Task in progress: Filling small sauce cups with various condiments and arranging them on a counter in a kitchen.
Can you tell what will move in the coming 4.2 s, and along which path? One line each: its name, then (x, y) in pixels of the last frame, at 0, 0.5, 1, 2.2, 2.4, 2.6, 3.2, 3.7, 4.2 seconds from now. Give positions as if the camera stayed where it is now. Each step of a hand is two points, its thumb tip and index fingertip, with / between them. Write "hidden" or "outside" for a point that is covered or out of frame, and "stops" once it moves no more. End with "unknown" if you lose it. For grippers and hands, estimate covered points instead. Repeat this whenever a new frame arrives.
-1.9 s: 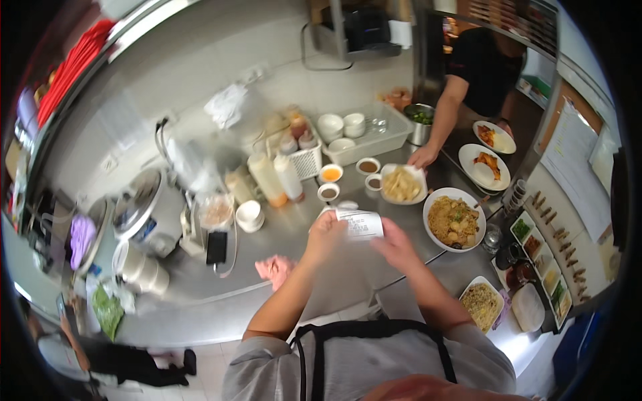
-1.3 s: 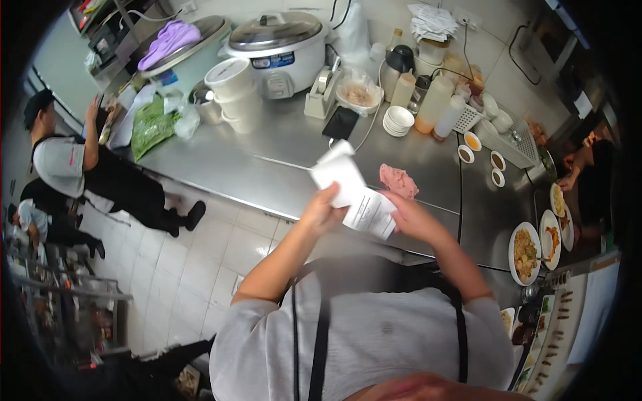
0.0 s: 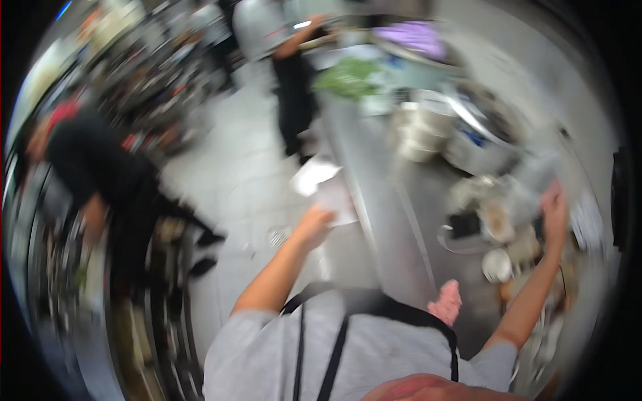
white printed order ticket: (316, 178) (253, 179) (202, 156) (108, 122) (69, 115) (41, 117) hidden hidden hidden
white printed order ticket: hidden hidden (198, 131) (202, 119) (177, 118) (169, 124) (178, 136) (202, 115) (197, 84)
left hand: (333, 213)/(338, 202) (266, 209)/(253, 184) (195, 151)/(200, 153) (109, 128)/(101, 126) (68, 120)/(62, 118) (41, 120)/(36, 116) (30, 128)/(21, 134) (81, 76)/(74, 77) (134, 49)/(125, 51)
right hand: (552, 195)/(559, 184) (242, 194)/(247, 179) (199, 129)/(194, 134) (201, 118)/(202, 120) (177, 117)/(176, 118) (170, 123)/(169, 124) (176, 133)/(176, 134) (203, 113)/(203, 113) (199, 81)/(198, 82)

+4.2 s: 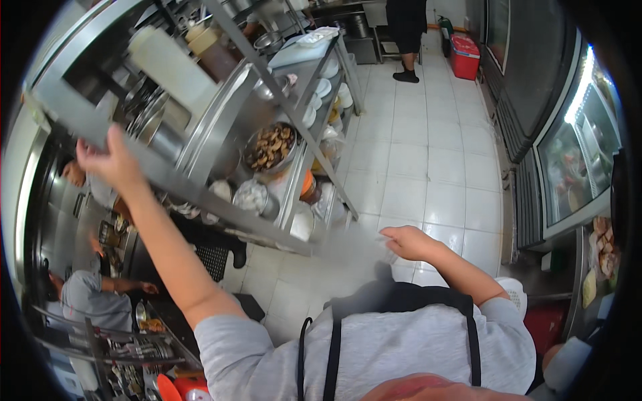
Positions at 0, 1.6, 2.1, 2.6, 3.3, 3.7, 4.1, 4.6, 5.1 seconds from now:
left hand: (110, 125)/(81, 141) (86, 216)/(82, 227) (88, 193)/(80, 206) (235, 262)/(234, 272) (440, 348)/(437, 353) (454, 367)/(459, 362) outside/(474, 399) outside outside
right hand: (393, 242)/(385, 234) (161, 15)/(154, 12) (177, 11)/(172, 8) (288, 17)/(287, 23) (210, 357)/(218, 356) outside outside outside outside

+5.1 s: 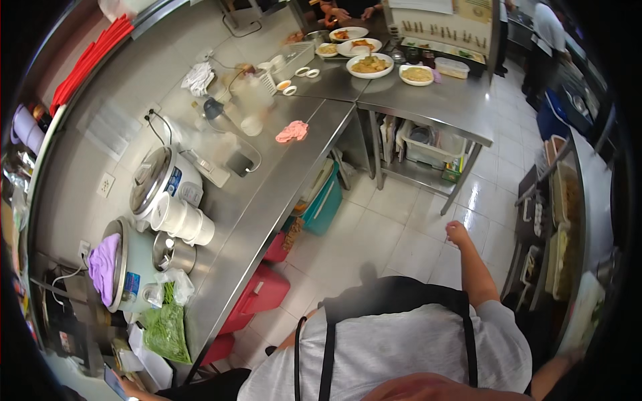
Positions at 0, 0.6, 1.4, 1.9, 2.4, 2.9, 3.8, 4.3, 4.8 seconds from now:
pink cloth: (293, 132) (293, 132) (295, 127) (294, 118) (289, 113) stops
small cup of dark sauce: (290, 90) (290, 90) (290, 90) (290, 90) (290, 90) (305, 80) (305, 64) stops
small white sauce cup (base of stack): (252, 125) (252, 125) (252, 125) (252, 125) (252, 125) (252, 125) (252, 125) (252, 125) (231, 156)
left hand: (324, 297)/(321, 297) (346, 187)/(346, 192) (299, 135)/(296, 136) (293, 128)/(289, 129) (296, 101)/(279, 102) (309, 92)/(297, 94) (295, 123)/(285, 122) (295, 119)/(287, 118) (233, 158)/(230, 166)
right hand: (448, 231)/(449, 231) (481, 219)/(480, 219) (385, 88)/(387, 92) (388, 88)/(386, 95) (369, 97)/(368, 102) (372, 99)/(370, 103) (389, 48)/(384, 42) unknown

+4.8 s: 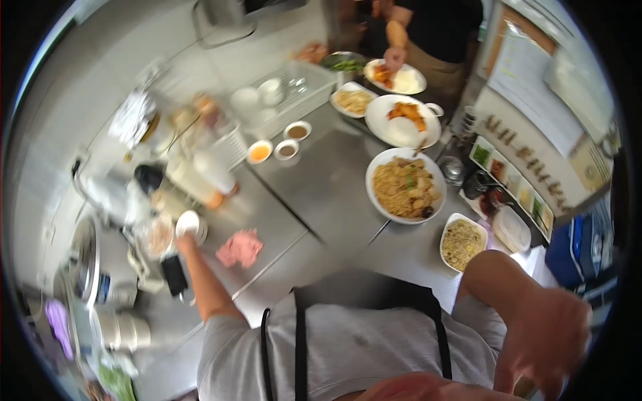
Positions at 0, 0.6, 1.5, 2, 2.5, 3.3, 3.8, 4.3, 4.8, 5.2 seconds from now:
small white sauce cup (base of stack): (191, 228) (285, 189) (363, 148) (365, 148) (370, 142) (365, 224) (370, 228) (369, 227) (375, 228) (375, 228)
small white sauce cup: hidden hidden hidden hidden hidden (335, 176) (297, 168) (294, 174) stops
left hand: (196, 222)/(194, 227) (281, 189)/(277, 184) (359, 150)/(351, 145) (358, 144)/(348, 138) (382, 153)/(364, 128) (346, 184)/(330, 168) (309, 173)/(286, 157) (335, 175)/(320, 150) (325, 179)/(309, 159) (324, 184)/(312, 168)

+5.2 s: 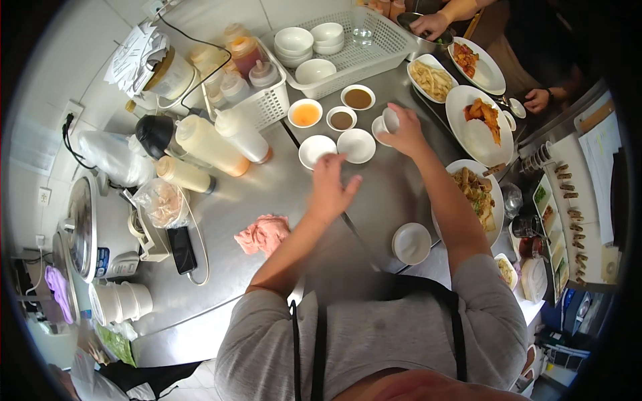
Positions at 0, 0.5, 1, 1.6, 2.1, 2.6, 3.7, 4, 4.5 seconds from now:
small white sauce cup (base of stack): (411, 244) (407, 243) (363, 229) (368, 225) (376, 237) (376, 237) (375, 239) (374, 233) (364, 221)
small white sauce cup: hidden hidden hidden hidden (378, 230) (384, 180) (383, 174) stops
small white sauce cup: hidden hidden hidden hidden hidden hidden (380, 238) (400, 212) (404, 212)
left hand: (358, 178)/(346, 155) (406, 223)/(403, 221) (356, 222)/(355, 212) (360, 213)/(360, 202) (329, 175)/(318, 170) (359, 216)/(352, 211) (362, 215)/(357, 209) (357, 213)/(354, 205) (333, 203)/(329, 193)
right hand: (383, 139)/(392, 106) (395, 261)/(405, 230) (388, 255)/(402, 222) (381, 210)/(380, 199) (386, 208)/(388, 202) (396, 176)/(404, 166) (386, 222)/(391, 217) (402, 205)/(403, 201) (419, 219)/(414, 217)

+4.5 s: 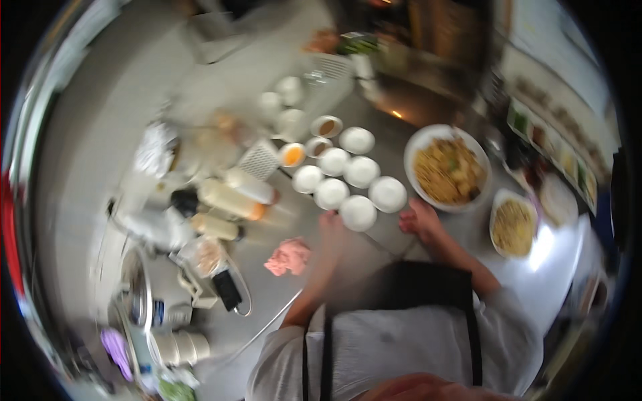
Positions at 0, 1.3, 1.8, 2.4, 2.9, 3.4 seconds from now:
translucent squeeze bottle of dark sauce: hidden (229, 157) (223, 159) (193, 145) (321, 112) (403, 118)
left hand: (339, 215)/(334, 209) (220, 148)/(213, 151) (201, 138)/(196, 145) (186, 126)/(176, 134) (312, 102)/(304, 101) (297, 168)/(291, 163)
right hand: (413, 199)/(411, 201) (442, 139)/(435, 145) (440, 145)/(434, 144) (420, 145)/(417, 143) (332, 128)/(323, 91) (398, 125)/(382, 116)

